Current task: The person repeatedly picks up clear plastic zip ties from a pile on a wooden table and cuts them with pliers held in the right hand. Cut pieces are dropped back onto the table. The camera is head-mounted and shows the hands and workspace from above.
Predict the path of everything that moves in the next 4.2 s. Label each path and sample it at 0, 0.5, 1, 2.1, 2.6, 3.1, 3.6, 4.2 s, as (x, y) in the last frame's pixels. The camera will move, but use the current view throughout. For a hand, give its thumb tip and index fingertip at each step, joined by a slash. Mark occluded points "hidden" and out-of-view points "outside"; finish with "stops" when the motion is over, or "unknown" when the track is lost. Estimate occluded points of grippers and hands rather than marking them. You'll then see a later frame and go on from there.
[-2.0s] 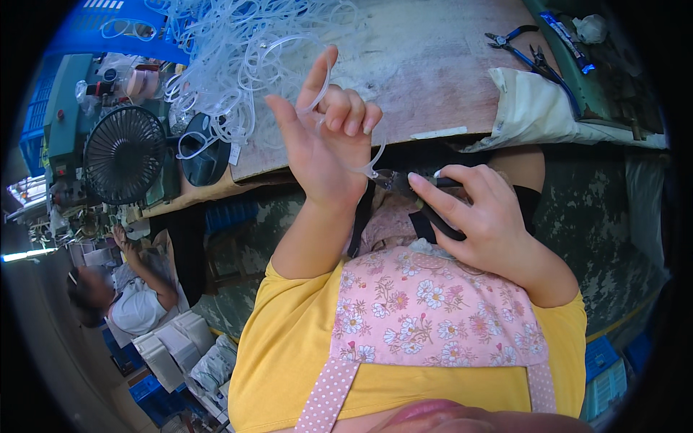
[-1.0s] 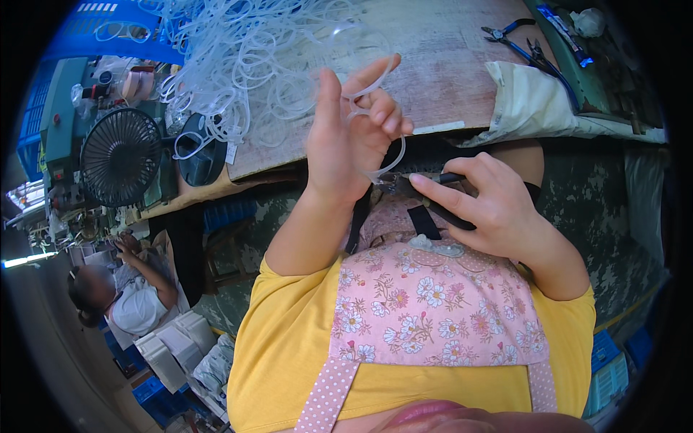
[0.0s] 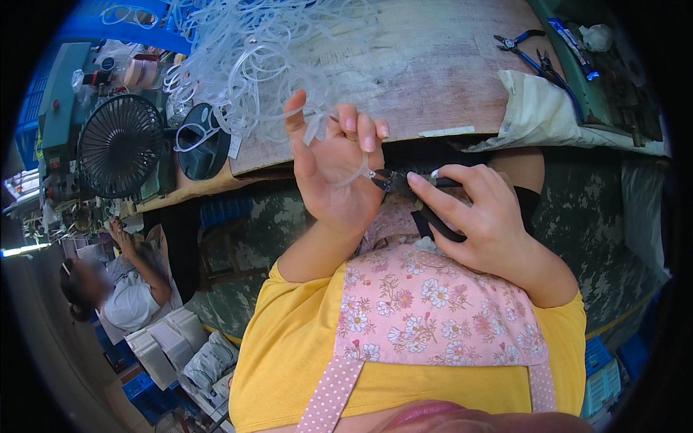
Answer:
black cutting pliers: (418, 191) (417, 187) (424, 185) (463, 153) (425, 173) (415, 187) (443, 161) (422, 188)
clear plastic looped piece: (318, 130) (331, 120) (364, 108) hidden hidden hidden hidden hidden
clear plastic looped piece: hidden hidden hidden (320, 111) (322, 85) (323, 117) (362, 101) (341, 106)
left hand: (280, 150)/(290, 93) (295, 131)/(317, 81) (327, 107)/(366, 77) (318, 66)/(253, 31) (287, 90)/(304, 37) (290, 131)/(301, 64) (327, 95)/(374, 54) (313, 118)/(331, 57)
right hand: (442, 225)/(412, 182) (448, 214)/(410, 178) (448, 213)/(423, 176) (466, 200)/(455, 134) (443, 216)/(428, 158) (442, 221)/(414, 182) (458, 196)/(435, 153) (444, 229)/(424, 177)

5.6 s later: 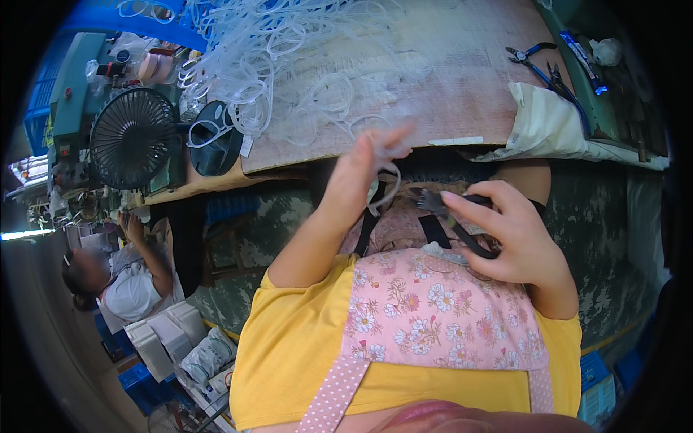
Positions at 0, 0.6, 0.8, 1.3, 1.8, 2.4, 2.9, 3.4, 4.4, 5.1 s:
black cutting pliers: (450, 211) (455, 195) (458, 193) (426, 191) (424, 194) (430, 188) (447, 221) (444, 202) (419, 204) (426, 207)
clear plastic looped piece: hidden hidden (332, 99) (341, 122) (336, 126) (362, 113) (377, 164) (329, 138) (338, 134) (365, 125)
left hand: (370, 144)/(398, 117) (338, 136)/(360, 110) (336, 104)/(334, 75) (332, 130)/(330, 63) (325, 148)/(318, 70) (342, 124)/(369, 64) (380, 154)/(372, 87) (281, 119)/(334, 69) (297, 108)/(359, 65) (341, 92)/(406, 72)
right hand: (470, 244)/(448, 196) (466, 239)/(456, 185) (463, 240)/(460, 175) (449, 230)/(427, 185) (450, 230)/(422, 190) (454, 224)/(431, 177) (505, 290)/(436, 206) (450, 255)/(438, 186) (455, 228)/(419, 199) (455, 236)/(425, 200)

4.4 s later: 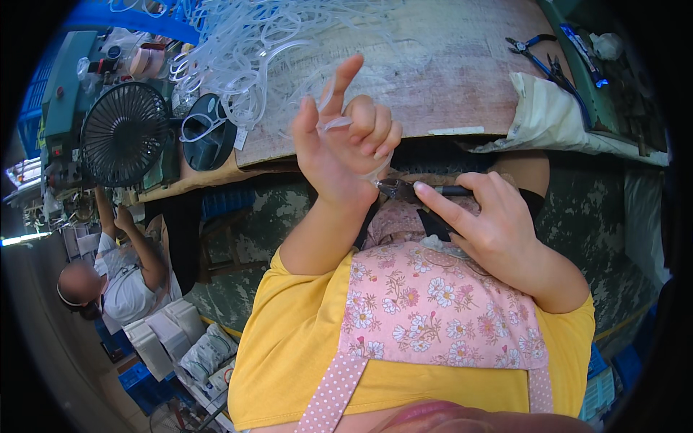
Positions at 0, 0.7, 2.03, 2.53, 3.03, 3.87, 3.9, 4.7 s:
black cutting pliers: (420, 195) (427, 198) (462, 191) (425, 185) (424, 191) (422, 193) (420, 196) (481, 157)
clear plastic looped piece: (336, 122) (364, 114) hidden hidden hidden hidden hidden hidden
clear plastic looped piece: hidden hidden (282, 95) (344, 112) (339, 122) (353, 114) (352, 114) (358, 123)
left hand: (293, 97)/(357, 51) (339, 80)/(406, 60) (307, 108)/(280, 75) (329, 122)/(338, 72) (323, 134)/(327, 74) (345, 129)/(355, 72) (343, 131)/(349, 72) (324, 119)/(349, 76)
right hand: (457, 220)/(420, 189) (457, 228)/(427, 191) (463, 235)/(460, 173) (448, 221)/(424, 178) (447, 229)/(421, 186) (441, 234)/(418, 184) (438, 238)/(417, 186) (467, 231)/(480, 132)

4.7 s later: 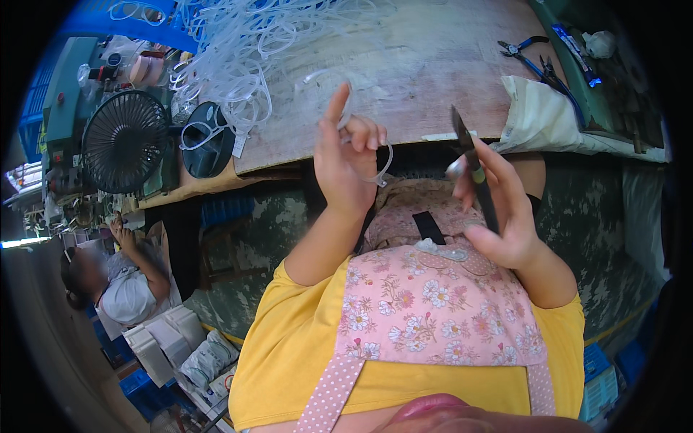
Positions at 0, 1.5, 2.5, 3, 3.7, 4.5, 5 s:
black cutting pliers: (472, 160) (420, 183) (430, 177) (431, 205) (411, 198) (439, 211) (432, 172)
clear plastic looped piece: hidden (341, 116) (356, 114) (383, 134) (321, 135) hidden hidden
left hand: (319, 127)/(343, 85) (318, 103)/(345, 73) (329, 94)/(372, 70) (358, 201)/(319, 87) (262, 131)/(316, 73) (371, 45)/(384, 27) (315, 81)/(325, 63)
right hand: (460, 234)/(471, 136) (439, 225)/(424, 165) (454, 213)/(430, 170) (453, 251)/(425, 189) (444, 228)/(412, 194) (454, 235)/(438, 197) (446, 209)/(434, 156)

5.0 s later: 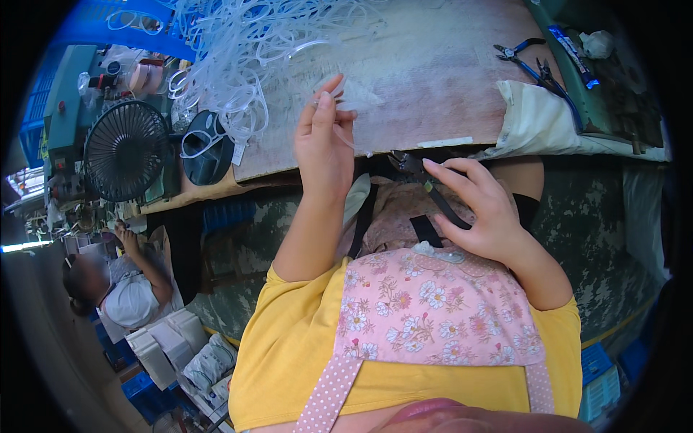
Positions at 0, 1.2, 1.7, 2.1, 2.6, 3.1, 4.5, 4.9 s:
black cutting pliers: (427, 180) (455, 206) (413, 203) (418, 187) (416, 193) (407, 205) (447, 199) (457, 172)
clear plastic looped piece: (338, 103) (393, 166) (315, 122) (355, 121) (315, 131) (310, 136) hidden hidden
tangled pile of clear plastic loops: (240, 54) (240, 54) (240, 54) (240, 54) (240, 54) (240, 54) (232, 37) (251, 34)
left hand: (310, 91)/(320, 73) (417, 183)/(389, 148) (342, 130)/(341, 80) (298, 109)/(349, 80) (273, 121)/(301, 64) (257, 140)/(284, 71) (226, 95)/(223, 79) (343, 37)/(321, 25)
right hand: (442, 216)/(428, 164) (498, 262)/(437, 173) (434, 226)/(409, 187) (439, 220)/(415, 177) (439, 225)/(416, 189) (438, 235)/(406, 202) (450, 224)/(438, 181) (453, 201)/(451, 136)

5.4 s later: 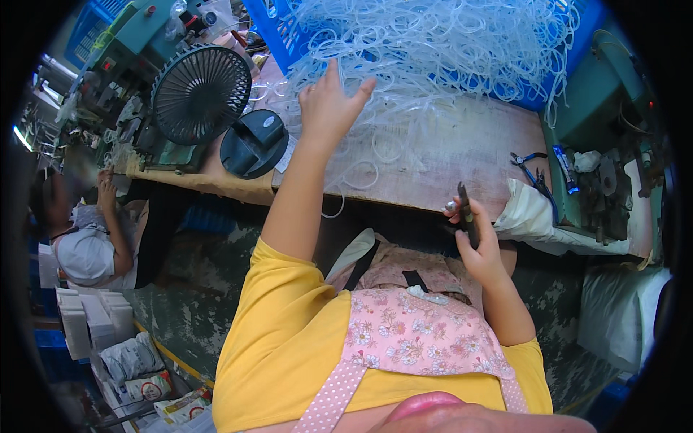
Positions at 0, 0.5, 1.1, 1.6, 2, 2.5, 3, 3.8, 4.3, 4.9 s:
black cutting pliers: (467, 214) (477, 226) (438, 246) (431, 249) (450, 241) (449, 267) (431, 249) (451, 250) (460, 234) (427, 243)
tangled pile of clear plastic loops: (357, 78) (348, 100) stops
clear plastic looped piece: hidden hidden (402, 172) (396, 177) (413, 176) (414, 208) (392, 181) hidden hidden hidden
clear plastic looped piece: (346, 189) (346, 189) (346, 189) (346, 189) (346, 189) (346, 189) (346, 189) (324, 187) (392, 170) (382, 177)
left hand: (366, 85)/(329, 62) (306, 13)/(304, 9) (380, 170)/(406, 139) (374, 182)/(396, 139) (394, 170)/(428, 153) (439, 263)/(414, 184) (378, 158)/(405, 135) (352, 206)/(342, 175) (376, 157)/(393, 129) (357, 177)/(374, 140)
right hand: (457, 234)/(457, 200) (469, 246)/(472, 215) (444, 276)/(441, 239) (442, 279)/(434, 241) (450, 269)/(450, 227) (460, 307)/(441, 246) (439, 279)/(432, 240) (452, 285)/(453, 239) (452, 267)/(460, 221) (439, 276)/(429, 234)

